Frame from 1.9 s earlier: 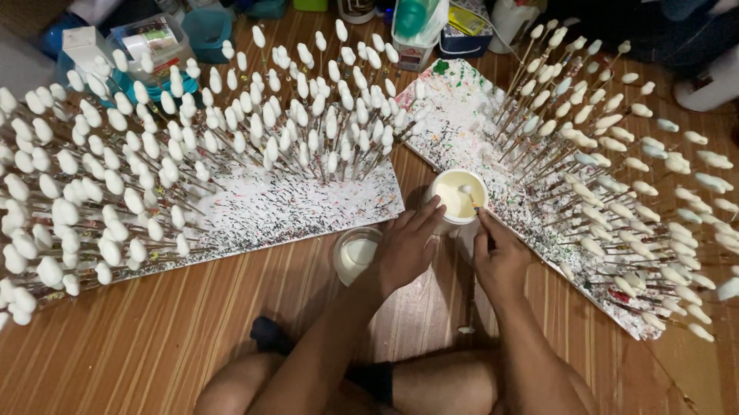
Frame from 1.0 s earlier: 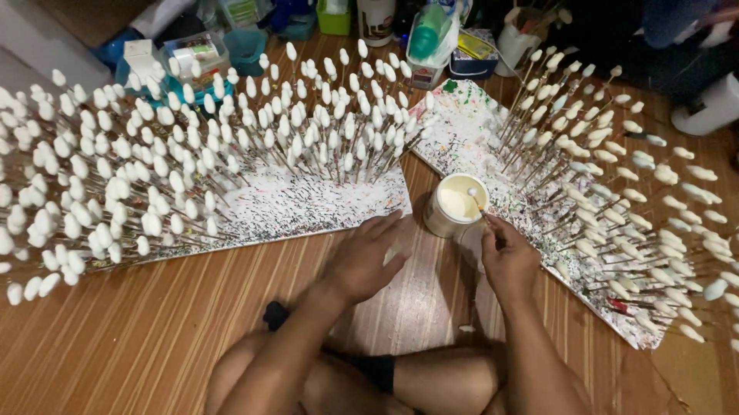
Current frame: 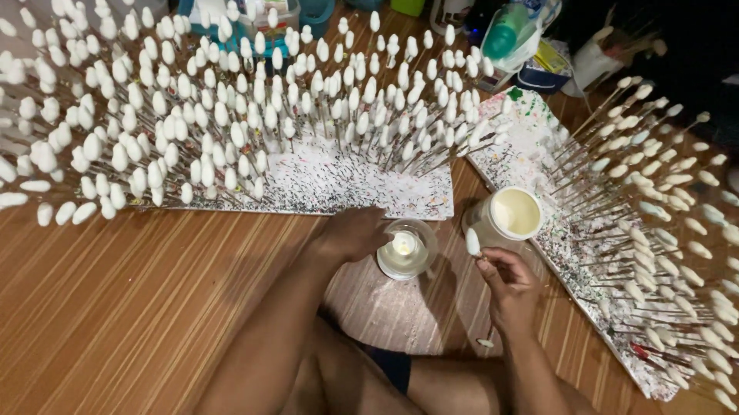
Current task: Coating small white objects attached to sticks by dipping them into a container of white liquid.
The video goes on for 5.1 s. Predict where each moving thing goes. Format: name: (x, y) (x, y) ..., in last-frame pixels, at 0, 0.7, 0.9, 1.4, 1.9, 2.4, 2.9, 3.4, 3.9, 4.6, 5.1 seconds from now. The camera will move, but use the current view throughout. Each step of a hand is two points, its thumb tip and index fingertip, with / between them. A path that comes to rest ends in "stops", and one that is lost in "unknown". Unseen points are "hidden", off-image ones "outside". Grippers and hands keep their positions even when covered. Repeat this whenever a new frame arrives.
stick with white oval tip: (483, 258) (421, 258) (421, 259) (419, 260) (419, 261) (424, 258) (431, 260) (428, 261) (436, 247) (442, 243) (441, 242)
left hand: (385, 237)/(380, 215) (387, 251)/(379, 240) (389, 249)/(383, 239) (391, 250)/(385, 241) (392, 251)/(385, 241) (388, 249)/(385, 239) (385, 246)/(381, 240) (387, 246)/(381, 238) (383, 236)/(375, 241) (374, 231)/(370, 234) (374, 230)/(368, 235)
right hand: (478, 262)/(484, 250) (435, 265)/(432, 264) (435, 267)/(430, 264) (436, 271)/(430, 264) (434, 269)/(430, 265) (442, 273)/(438, 262) (444, 277)/(440, 261) (439, 279)/(434, 265) (457, 272)/(455, 254) (458, 264)/(454, 247) (456, 263)/(453, 246)

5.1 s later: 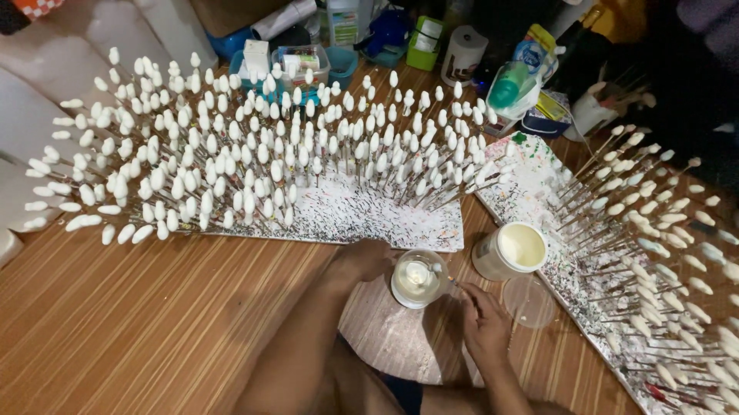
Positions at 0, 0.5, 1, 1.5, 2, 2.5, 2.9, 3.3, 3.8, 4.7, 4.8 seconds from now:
stick with white oval tip: (451, 280) (449, 286) (439, 240) (377, 205) (335, 180) (342, 175) (345, 173) (348, 170) (348, 170) hidden hidden
left hand: (387, 266)/(381, 270) (385, 265)/(381, 262) (374, 235)/(374, 223) (375, 215)/(373, 202) (335, 179)/(336, 174) (344, 175)/(342, 170) (345, 176)/(344, 170) (346, 176)/(346, 169) (345, 176)/(345, 168) (379, 223)/(377, 214) (390, 244)/(392, 231)
right hand: (467, 302)/(464, 284) (466, 305)/(463, 287) (442, 261)/(443, 248) (379, 216)/(377, 207) (388, 236)/(396, 220) (391, 236)/(399, 220) (393, 237)/(400, 221) (391, 237)/(400, 221) (391, 237)/(398, 222) (500, 292)/(507, 274) (510, 308)/(517, 289)

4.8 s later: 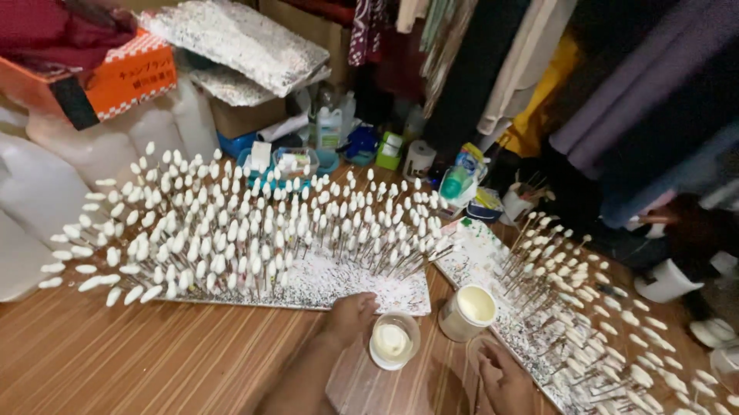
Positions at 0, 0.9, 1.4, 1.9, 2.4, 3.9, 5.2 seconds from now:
stick with white oval tip: hidden (504, 408) (492, 407) (494, 405) (511, 308) (490, 315) (502, 313)
clear plastic cup: (394, 340) (417, 344) (415, 340) (417, 344) (410, 328) stops
left hand: (373, 308)/(374, 297) (411, 354)/(411, 335) (416, 347)/(417, 332) (426, 344)/(428, 332) (479, 311)/(484, 297) (473, 322)/(476, 308) (480, 329)/(483, 306)
right hand: (483, 363)/(486, 345) (531, 394)/(537, 375) (500, 392)/(505, 385) (493, 398)/(508, 384) (529, 317)/(531, 310) (500, 321)/(497, 318) (524, 325)/(516, 319)

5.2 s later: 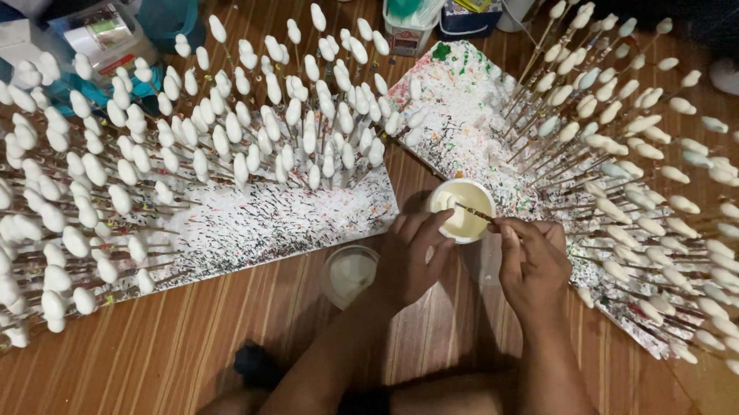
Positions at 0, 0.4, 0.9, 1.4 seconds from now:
stick with white oval tip: (477, 214) (478, 232) (481, 226) (479, 221)
left hand: (449, 240)/(449, 212) (467, 272)/(468, 216) (459, 261)/(467, 226) (436, 241)/(442, 214)
right hand: (509, 228)/(497, 222) (504, 269)/(501, 254) (489, 249)/(482, 230) (486, 246)/(480, 227)

